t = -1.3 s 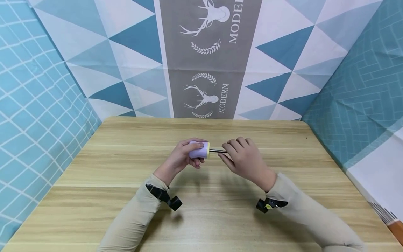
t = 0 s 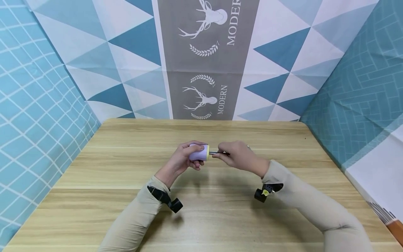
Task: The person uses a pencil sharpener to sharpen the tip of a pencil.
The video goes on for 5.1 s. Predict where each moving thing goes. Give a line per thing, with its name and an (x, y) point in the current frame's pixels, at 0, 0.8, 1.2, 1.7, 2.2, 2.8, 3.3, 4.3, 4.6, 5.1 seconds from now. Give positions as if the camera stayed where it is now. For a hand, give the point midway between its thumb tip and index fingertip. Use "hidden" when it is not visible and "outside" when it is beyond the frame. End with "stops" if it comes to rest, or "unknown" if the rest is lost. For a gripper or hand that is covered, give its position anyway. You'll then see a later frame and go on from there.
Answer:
dark striped pencil: (225, 153) (228, 157) (229, 156) (224, 152) (225, 152) (227, 155) (229, 154) (240, 151) (246, 146) (258, 137)
right hand: (214, 158) (217, 159) (216, 158) (219, 148) (217, 156) (220, 157) (226, 156) (238, 153) (243, 148) (255, 138)

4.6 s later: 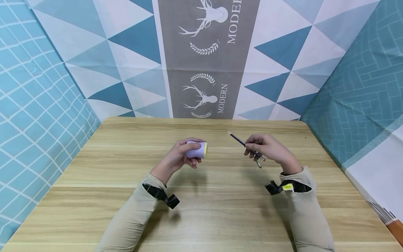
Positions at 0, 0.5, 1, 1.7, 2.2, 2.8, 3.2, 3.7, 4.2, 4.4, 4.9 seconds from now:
purple pencil sharpener with yellow lid: (196, 150) (196, 149) (196, 149) (196, 149) (196, 149) (196, 148) (193, 144) (188, 138) (184, 139) (181, 139) (179, 146)
dark striped pencil: (246, 146) (258, 137) (264, 138) (265, 148) (264, 153) stops
left hand: (199, 145) (198, 144) (198, 144) (198, 144) (198, 144) (197, 146) (193, 144) (186, 137) (181, 138) (178, 139) (174, 146)
right hand: (243, 147) (255, 137) (261, 138) (262, 148) (261, 153) (260, 154) (260, 153) (259, 153) (260, 146) (257, 145) (253, 144)

